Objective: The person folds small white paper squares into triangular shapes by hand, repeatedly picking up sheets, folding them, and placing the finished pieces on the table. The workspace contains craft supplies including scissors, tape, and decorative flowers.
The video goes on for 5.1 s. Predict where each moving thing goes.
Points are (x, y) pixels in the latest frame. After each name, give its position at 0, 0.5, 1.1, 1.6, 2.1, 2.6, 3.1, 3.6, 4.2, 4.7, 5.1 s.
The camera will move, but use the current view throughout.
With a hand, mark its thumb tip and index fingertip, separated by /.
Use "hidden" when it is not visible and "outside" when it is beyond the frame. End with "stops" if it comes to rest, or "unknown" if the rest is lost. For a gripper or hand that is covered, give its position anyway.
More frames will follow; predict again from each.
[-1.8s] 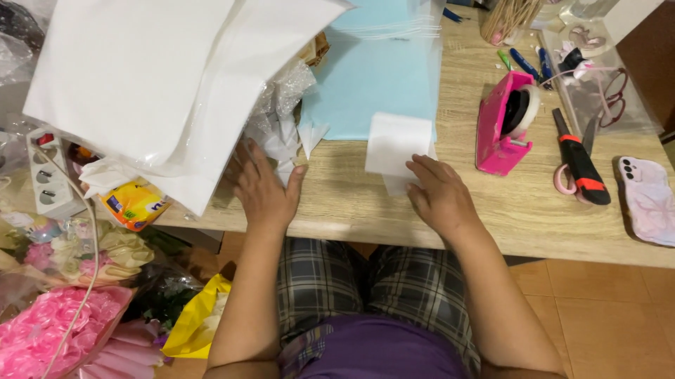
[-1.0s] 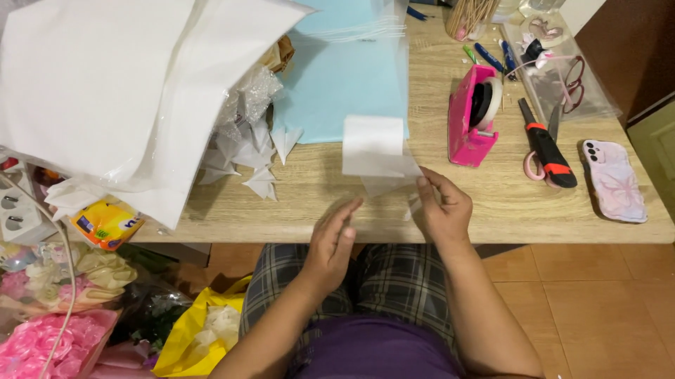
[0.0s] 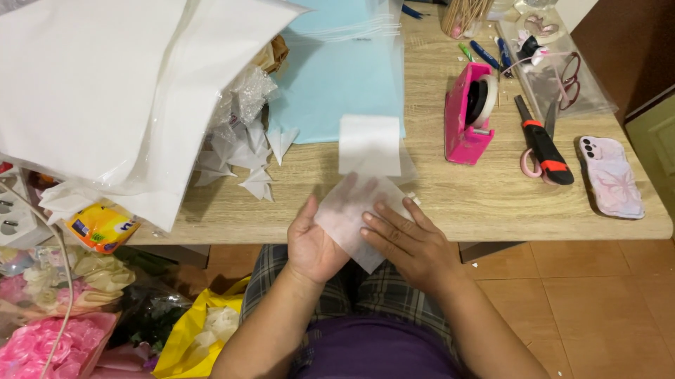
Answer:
translucent white paper square: (361, 216) (357, 221) (371, 233) (383, 213) (384, 208) (384, 212) (381, 206) (398, 226) (424, 227) (421, 231) (416, 226)
left hand: (312, 192)/(354, 172) (332, 204)/(361, 183) (355, 219)/(384, 198) (380, 240)/(366, 193) (375, 211)/(374, 200) (378, 217)/(374, 202) (360, 212)/(358, 197) (383, 231)/(378, 213) (378, 233)/(374, 227) (383, 236)/(380, 232) (375, 232)/(374, 228)
right hand: (379, 244)/(361, 232) (380, 246)/(379, 231) (386, 231)/(408, 184) (402, 212)/(428, 181) (410, 207)/(429, 179) (411, 213)/(437, 175) (456, 230)/(452, 170) (403, 239)/(395, 192) (425, 224)/(410, 210) (421, 228)/(409, 215) (413, 234)/(412, 206)

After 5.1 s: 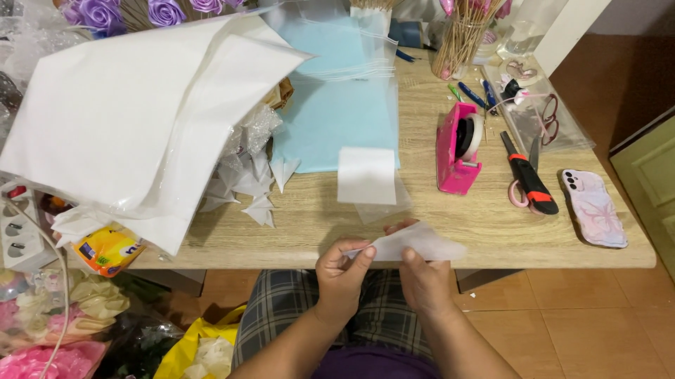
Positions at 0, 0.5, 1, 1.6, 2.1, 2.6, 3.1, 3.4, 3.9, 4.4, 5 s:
translucent white paper square: (409, 244) (369, 222) (348, 214) (370, 234) (380, 241) (387, 240) (389, 238) (390, 240) (384, 240) (395, 232) (376, 234)
left hand: (370, 250)/(369, 246) (334, 233)/(326, 230) (313, 232)/(307, 228) (333, 245)/(328, 244) (343, 251)/(338, 247) (349, 254)/(345, 250) (351, 249)/(344, 242) (363, 249)/(351, 230) (359, 243)/(351, 242) (389, 271)/(369, 226) (364, 244)/(358, 228)
right hand: (406, 251)/(405, 225) (411, 258)/(465, 199) (515, 236)/(624, 260) (368, 268)/(377, 235) (377, 270)/(383, 238) (381, 256)/(384, 239) (388, 246)/(392, 241) (391, 248)/(394, 237) (383, 249)/(385, 232) (399, 233)/(396, 221) (382, 248)/(381, 231)

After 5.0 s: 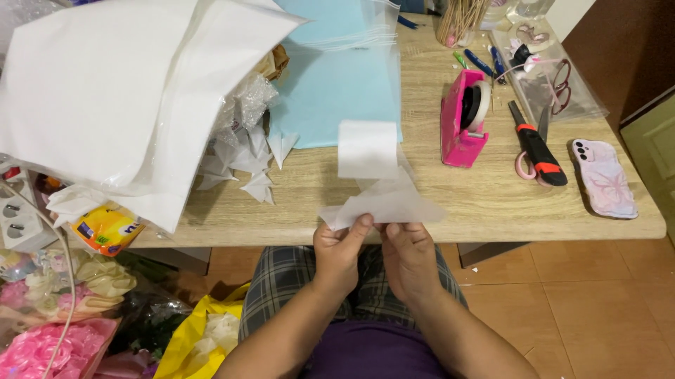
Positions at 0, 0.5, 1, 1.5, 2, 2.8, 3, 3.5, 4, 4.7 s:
translucent white paper square: (382, 205) (381, 209) (384, 208) (391, 210) (379, 211) (373, 214) (374, 222) (379, 212) (381, 225) (391, 231)
left hand: (369, 216)/(362, 200) (372, 221)/(364, 205) (377, 221)/(360, 200) (384, 229)/(378, 212) (375, 227)/(365, 220) (368, 229)/(351, 221) (365, 228)/(341, 217) (369, 225)/(360, 211) (366, 231)/(363, 230) (369, 237)/(370, 237)
right hand: (388, 219)/(386, 202) (394, 220)/(386, 219) (399, 223)/(393, 218) (404, 220)/(398, 205) (388, 231)/(388, 222) (380, 223)/(386, 212) (373, 231)/(370, 228) (377, 228)/(376, 216) (375, 237)/(379, 231) (375, 239)/(381, 232)

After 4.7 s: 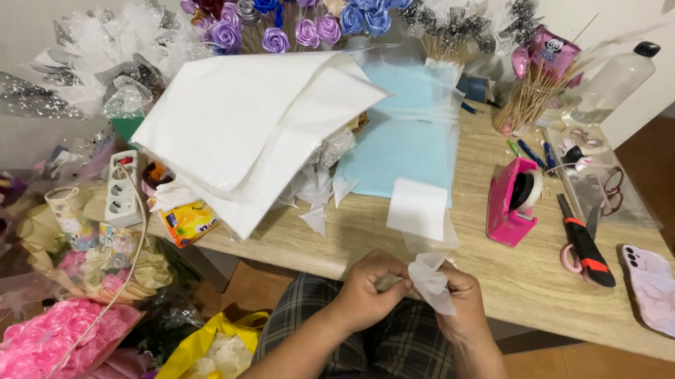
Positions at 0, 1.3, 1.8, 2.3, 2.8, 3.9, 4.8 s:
translucent white paper square: (430, 280) (439, 306) (448, 314) (406, 271) (402, 245) (424, 277) (447, 210)
left hand: (410, 281)/(412, 280) (416, 301)/(420, 294) (421, 319)/(428, 312) (396, 278)/(398, 270) (401, 256)/(402, 243) (411, 278)/(408, 278) (468, 226)/(461, 227)
right hand: (412, 286)/(419, 280) (426, 297)/(428, 302) (436, 309)/(437, 308) (485, 293)/(506, 261) (427, 286)/(430, 282) (408, 281)/(417, 284) (482, 233)/(552, 205)

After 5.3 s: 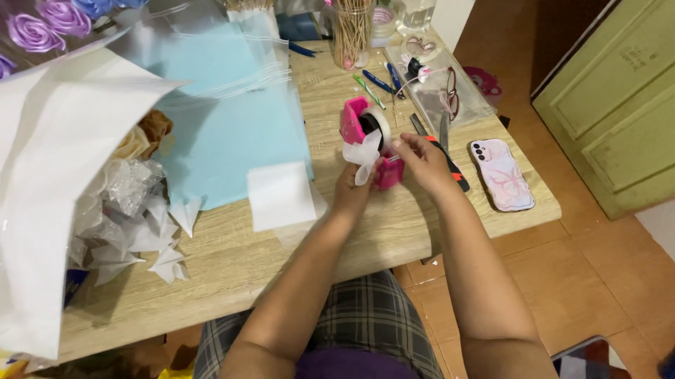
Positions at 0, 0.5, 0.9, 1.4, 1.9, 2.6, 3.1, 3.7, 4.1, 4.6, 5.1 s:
translucent white paper square: (363, 155) (371, 164) (380, 164) (385, 168) (369, 160) (368, 160) (362, 153) (358, 207) (352, 231) (328, 225) (332, 230)
left hand: (375, 161)/(376, 161) (385, 172)/(384, 165) (388, 178)/(386, 173) (392, 183)/(388, 172) (380, 173)/(377, 165) (381, 173)/(376, 164) (377, 168)/(379, 163) (351, 220)/(358, 224) (344, 254)/(350, 255) (323, 248)/(334, 261) (312, 251)/(324, 267)
right hand: (392, 144)/(400, 137) (394, 149)/(401, 156) (401, 148)/(404, 156) (411, 150)/(412, 157) (411, 158)/(415, 166) (412, 159)/(414, 167) (395, 185)/(399, 193) (362, 226)/(368, 221) (364, 242)/(372, 241) (347, 250)/(351, 250) (327, 253)/(339, 248)

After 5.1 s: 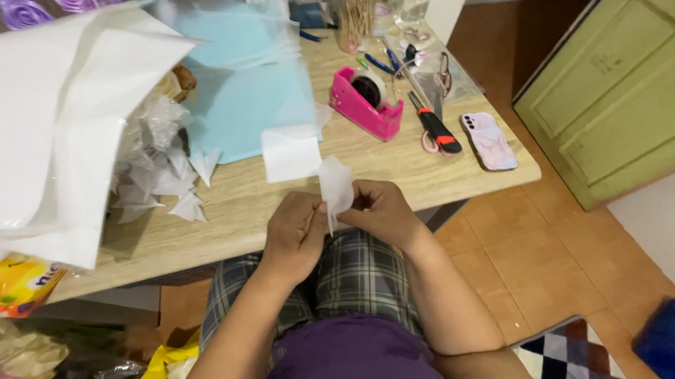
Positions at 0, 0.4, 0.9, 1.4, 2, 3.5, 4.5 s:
translucent white paper square: (335, 188) (329, 205) (323, 205) (304, 197) (312, 202) (323, 218) (321, 212)
left hand: (319, 201)/(329, 217) (331, 229)/(322, 213) (325, 222)/(320, 221) (302, 204)/(308, 217) (305, 210)/(307, 215) (309, 217)/(310, 214) (310, 217)/(317, 219)
right hand: (330, 213)/(340, 209) (335, 219)/(332, 214) (317, 224)/(323, 222) (318, 226)/(320, 186) (313, 214)/(314, 207) (324, 219)/(322, 210) (322, 211)/(326, 210)

